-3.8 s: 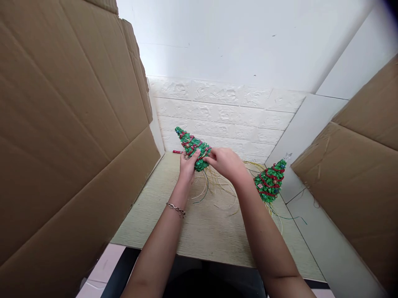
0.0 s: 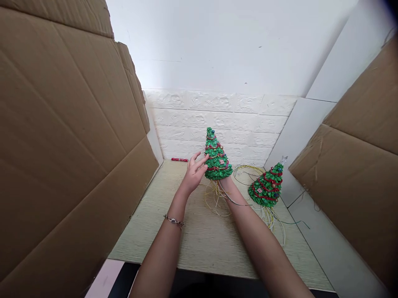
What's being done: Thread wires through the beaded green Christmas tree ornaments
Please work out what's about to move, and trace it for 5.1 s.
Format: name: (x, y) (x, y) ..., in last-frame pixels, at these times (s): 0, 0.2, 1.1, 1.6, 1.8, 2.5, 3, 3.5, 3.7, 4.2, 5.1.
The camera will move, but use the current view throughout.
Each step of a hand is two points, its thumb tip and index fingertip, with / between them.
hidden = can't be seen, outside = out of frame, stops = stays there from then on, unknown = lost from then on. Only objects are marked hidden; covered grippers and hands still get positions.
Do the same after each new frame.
green Christmas tree ornament with red garland: (213, 159) (215, 159) (201, 160) (202, 165) (205, 169) (184, 160) (180, 159) (179, 159) (182, 159) (186, 160) (189, 161)
thin yellow wire: (234, 212) (234, 212) (234, 212) (234, 212) (234, 212) (233, 208) (228, 185) (227, 159) (242, 143) (233, 134) (209, 145)
green and white wire pair: hidden hidden hidden (256, 183) (255, 204) (252, 200) (251, 191) (265, 191) (268, 197) (269, 197) (258, 195)
left hand: (207, 165)/(210, 157) (208, 164)/(208, 156) (201, 163)/(198, 153) (202, 164)/(202, 156) (205, 169)/(207, 160) (168, 154)/(184, 150) (163, 154)/(178, 149) (166, 154)/(179, 150) (177, 153)/(182, 151) (186, 155)/(181, 153) (188, 155)/(185, 153)

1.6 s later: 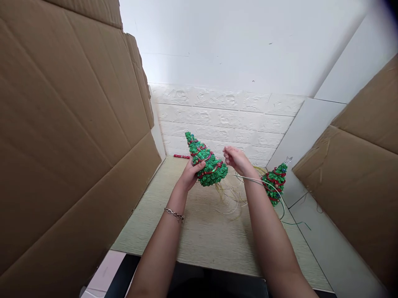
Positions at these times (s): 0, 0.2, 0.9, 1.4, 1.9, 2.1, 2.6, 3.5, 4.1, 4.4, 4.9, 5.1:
green Christmas tree ornament with red garland: (206, 162) (209, 165) (188, 156) (183, 155) (183, 155) (185, 155) (189, 156) (192, 158) (197, 159) stops
thin yellow wire: (235, 209) (235, 209) (235, 206) (231, 182) (235, 156) (251, 139) (245, 129) (217, 140) (214, 139) (216, 136) (220, 141) (221, 140)
green and white wire pair: (261, 181) (260, 202) (254, 199) (254, 190) (277, 190) (282, 195) (281, 195) (267, 193) (260, 195) (259, 195) (262, 197) (264, 197)
left hand: (206, 161)/(205, 153) (209, 166)/(210, 157) (172, 149)/(188, 146) (167, 150)/(181, 145) (170, 149)/(183, 146) (181, 149)/(185, 147) (190, 151)/(185, 149) (191, 151)/(189, 149) (193, 151)/(198, 152) stops
right hand: (223, 147)/(224, 153) (215, 144)/(223, 156) (221, 179)/(227, 178) (226, 165)/(225, 167) (249, 132)/(243, 136) (246, 138)/(243, 129) (243, 149)/(237, 152) (232, 144)/(228, 146) (231, 146)/(228, 146) (231, 148)/(228, 147) (235, 149)/(233, 149) (237, 149)/(234, 148)

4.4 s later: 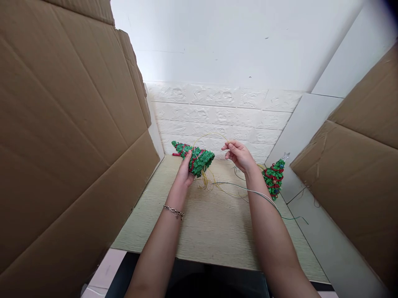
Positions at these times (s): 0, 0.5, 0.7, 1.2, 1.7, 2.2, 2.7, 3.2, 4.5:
thin yellow wire: (212, 133) (215, 138) (217, 137) (221, 139) (219, 134) (218, 130) (214, 131) stops
left hand: (191, 150)/(197, 150) (191, 150)/(197, 151) (190, 150)/(197, 151) (189, 150)/(192, 149) (191, 150)/(189, 149) stops
right hand: (228, 145)/(226, 145) (232, 146)/(230, 146) (234, 146)/(232, 146) (237, 146)/(234, 147) (234, 142)/(231, 143) (234, 139)/(232, 140) (232, 140)/(229, 141) (233, 140)/(230, 141) (231, 137)/(230, 139)

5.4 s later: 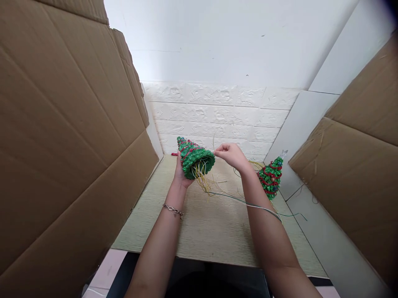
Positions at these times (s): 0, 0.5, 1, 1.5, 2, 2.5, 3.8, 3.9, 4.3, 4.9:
green Christmas tree ornament with red garland: (194, 158) (196, 161) (204, 166) (193, 155) (186, 154) stops
thin yellow wire: (214, 147) (212, 154) (211, 180) (226, 126) (206, 147) (199, 152) (202, 157) (201, 157) (204, 158) (204, 155)
green and white wire pair: (252, 206) (253, 207) (248, 207) (257, 208) (253, 211) (248, 213) (248, 216) (247, 220) (252, 217) (247, 221)
left hand: (178, 149)/(196, 148) (180, 150)/(199, 150) (194, 154)/(204, 154) (186, 149)/(193, 148) (188, 148)/(185, 146) (187, 149)/(184, 147) (190, 149)/(186, 147) (190, 149)/(186, 147) (185, 148)/(182, 148) (190, 149)/(186, 148)
right hand: (214, 153)/(216, 155) (212, 160)/(209, 164) (207, 148)/(208, 151) (231, 129)/(230, 131) (210, 145)/(207, 148) (201, 152)/(197, 154) (204, 155)/(203, 159) (203, 157)/(201, 161) (210, 166)/(210, 166) (204, 155)/(204, 159)

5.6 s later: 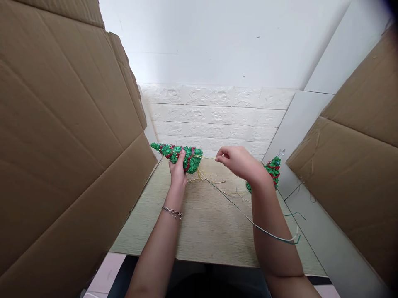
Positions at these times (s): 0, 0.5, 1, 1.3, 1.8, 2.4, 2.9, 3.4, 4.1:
thin yellow wire: (208, 159) (210, 165) (206, 162) (197, 162) (198, 159) hidden hidden hidden hidden
green and white wire pair: (255, 224) (251, 226) (243, 231) (225, 233) (216, 242) (216, 242) (197, 230) (197, 198) (194, 200)
left hand: (185, 150)/(180, 149) (191, 152)/(179, 151) (194, 152)/(184, 149) (193, 152)/(186, 150) (191, 152)/(186, 149) (178, 148)/(182, 146) (158, 148)/(174, 141) (160, 148)/(178, 142) (166, 148)/(183, 143)
right hand: (217, 158)/(218, 164) (221, 168)/(220, 173) (211, 162)/(212, 171) (198, 161)/(201, 167) (197, 158)/(207, 167) (231, 200)/(220, 198) (221, 201)/(219, 205) (229, 171)/(223, 170) (223, 181)/(219, 181)

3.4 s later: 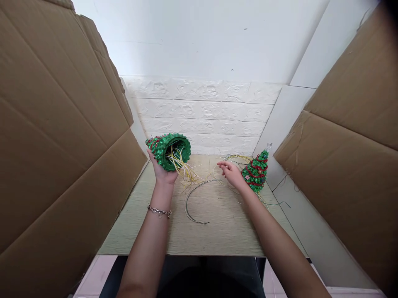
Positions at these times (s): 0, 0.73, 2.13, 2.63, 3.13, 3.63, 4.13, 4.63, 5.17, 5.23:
green Christmas tree ornament with red garland: (168, 151) (172, 152) hidden (192, 181) (192, 157) (189, 152) (186, 153) stops
green and white wire pair: (188, 195) (185, 197) (191, 143) (227, 142) (220, 150) (210, 161) (201, 172) (199, 170) (199, 169) (207, 175)
right hand: (220, 167)/(214, 166) (214, 177)/(210, 177) (189, 146)/(187, 152) (256, 116)/(248, 116) (241, 119)/(235, 116) (212, 137)/(209, 140) (210, 145)/(207, 148) (208, 144)/(206, 148) (205, 149)/(205, 154) (204, 148)/(204, 153)

